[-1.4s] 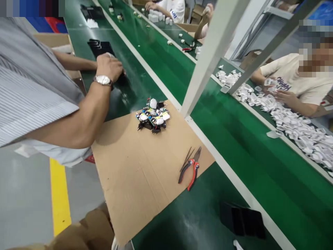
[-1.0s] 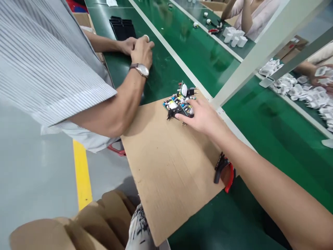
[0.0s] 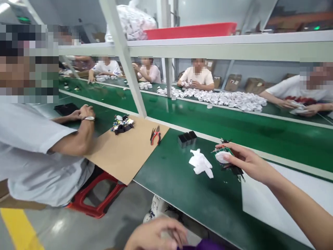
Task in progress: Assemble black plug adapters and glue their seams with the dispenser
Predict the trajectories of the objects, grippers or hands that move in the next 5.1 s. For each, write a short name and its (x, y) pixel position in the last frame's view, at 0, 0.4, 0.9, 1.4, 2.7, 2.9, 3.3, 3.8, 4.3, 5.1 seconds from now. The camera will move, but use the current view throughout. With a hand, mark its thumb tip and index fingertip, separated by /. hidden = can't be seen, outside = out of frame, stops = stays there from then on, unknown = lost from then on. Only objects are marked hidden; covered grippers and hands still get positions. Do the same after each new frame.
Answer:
green circuit board with black two-pin plug cap: (226, 158) (259, 194) (307, 192) (290, 181) (271, 184) (272, 185) (279, 175) (268, 171) (290, 182) (281, 183)
black adapter shell: (182, 139) (183, 134) (233, 157) (251, 176) (248, 184) (252, 185) (247, 180) (245, 176) (254, 183) (247, 176)
left hand: (181, 227)/(186, 219) (196, 141)/(190, 128) (257, 169)/(245, 148) (265, 187)/(262, 169) (270, 178)/(265, 177) (273, 176)/(271, 181) (275, 191)/(267, 170) (262, 168)/(262, 166) (280, 185)/(271, 172) (257, 183)/(251, 156)
right hand: (222, 154)/(214, 147) (259, 185)/(246, 173) (306, 199)/(289, 168) (286, 184)/(280, 166) (276, 197)/(270, 169) (279, 193)/(269, 172) (288, 173)/(266, 168) (272, 184)/(266, 170) (291, 194)/(285, 172) (285, 192)/(276, 176)

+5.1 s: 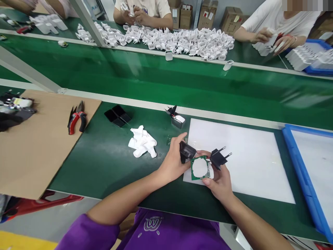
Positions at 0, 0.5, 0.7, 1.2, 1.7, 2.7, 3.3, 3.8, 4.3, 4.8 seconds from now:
green circuit board with black two-pin plug cap: (204, 166) (220, 163) (222, 164) (223, 166) (214, 168) (223, 185) hidden hidden hidden hidden
black adapter shell: (187, 152) (197, 152) (197, 154) (196, 158) (195, 162) (200, 170) hidden hidden hidden hidden
left hand: (192, 159)/(187, 134) (194, 163)/(194, 146) (192, 164)/(198, 145) (199, 174)/(201, 147) (202, 180)/(204, 152) (208, 192)/(214, 160) unknown
right hand: (204, 178)/(202, 157) (224, 176)/(219, 153) (226, 178)/(219, 154) (221, 181)/(221, 154) (208, 180)/(215, 157) (211, 194)/(231, 174) unknown

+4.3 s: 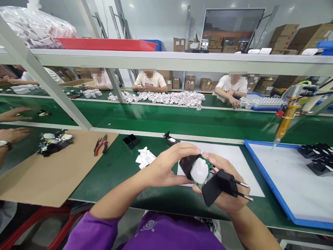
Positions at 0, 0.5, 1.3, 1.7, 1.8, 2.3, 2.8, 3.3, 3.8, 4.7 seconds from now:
green circuit board with black two-pin plug cap: (205, 175) (205, 167) (202, 165) (197, 161) (196, 159) (189, 151) (183, 152) (179, 154) (179, 153) (174, 147)
black adapter shell: (189, 165) (190, 162) (188, 161) (186, 159) (186, 157) (185, 154) (183, 155) (181, 156) (181, 156) (177, 151)
left hand: (195, 185)/(202, 154) (199, 179)/(205, 151) (197, 177)/(203, 151) (194, 174)/(199, 150) (193, 173)/(197, 149) (191, 163)/(190, 146) (184, 156)/(186, 150) (186, 157)/(187, 151) (186, 158)/(188, 151) (170, 143)/(183, 150)
right hand: (198, 186)/(211, 161) (196, 178)/(211, 154) (194, 177)/(208, 154) (190, 173)/(198, 150) (190, 174)/(197, 150) (186, 157)/(186, 146) (183, 162)/(186, 150) (182, 164)/(186, 149) (182, 163)/(186, 150) (196, 155)/(189, 156)

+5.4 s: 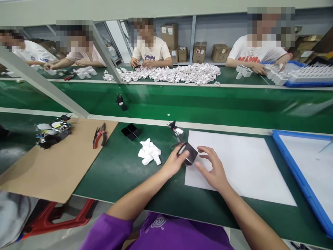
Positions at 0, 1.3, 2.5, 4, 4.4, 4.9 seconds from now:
green circuit board with black two-pin plug cap: (183, 149) (189, 150) (178, 140) stops
black adapter shell: (189, 153) (186, 152) (177, 142) stops
black plug adapter with loose cap: (177, 131) (164, 141) (164, 146) (167, 141) stops
black plug adapter with loose cap: (121, 103) (121, 103) (138, 96) (214, 144) (231, 149) (245, 149)
gold glue dispenser: (328, 145) hidden hidden hidden hidden outside
left hand: (188, 149)/(191, 147) (165, 151)/(169, 128) (167, 148)/(167, 133) (210, 151)/(206, 142) (224, 159)/(219, 148) (234, 160)/(229, 147)
right hand: (198, 161)/(196, 150) (184, 155)/(188, 141) (160, 109)/(168, 88) (292, 98)/(271, 91) outside/(281, 89) outside/(282, 105)

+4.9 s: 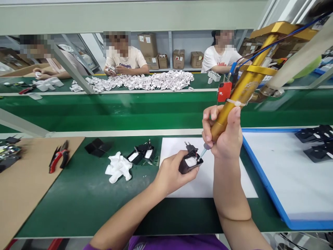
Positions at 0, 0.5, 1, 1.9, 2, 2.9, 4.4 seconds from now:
green circuit board with black two-pin plug cap: (148, 152) (148, 152) (148, 152) (148, 152) (148, 152) (148, 152) (169, 168)
black adapter shell: (148, 153) (148, 153) (148, 153) (148, 153) (148, 153) (148, 153) (169, 171)
black plug adapter with loose cap: (191, 161) (196, 161) (202, 163) (179, 161) (179, 161) (190, 164) (188, 162)
gold glue dispenser: (238, 97) (236, 101) (238, 103) (241, 101) (241, 102) (254, 98) (224, 110)
left hand: (195, 169)/(191, 157) (198, 169)/(195, 158) (206, 170)/(198, 161) (185, 162)/(184, 154) (185, 159)/(184, 154) (194, 174)/(189, 160) (172, 176)/(171, 162)
right hand: (238, 106)/(211, 118) (219, 111)/(203, 108) (219, 116)/(205, 116) (235, 103)/(218, 101) (235, 104)/(218, 102) (240, 105)/(242, 106) (210, 116)/(192, 113)

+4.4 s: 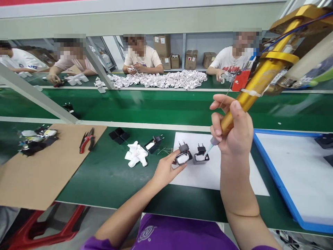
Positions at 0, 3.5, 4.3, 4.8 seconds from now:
green circuit board with black two-pin plug cap: (183, 156) (184, 146) stops
black adapter shell: (182, 160) (184, 149) stops
gold glue dispenser: (249, 96) (260, 90) (259, 91) (259, 88)
left hand: (185, 164)/(184, 151) (185, 149)/(183, 145) stops
right hand: (235, 101)/(218, 100) (235, 99)/(234, 96) stops

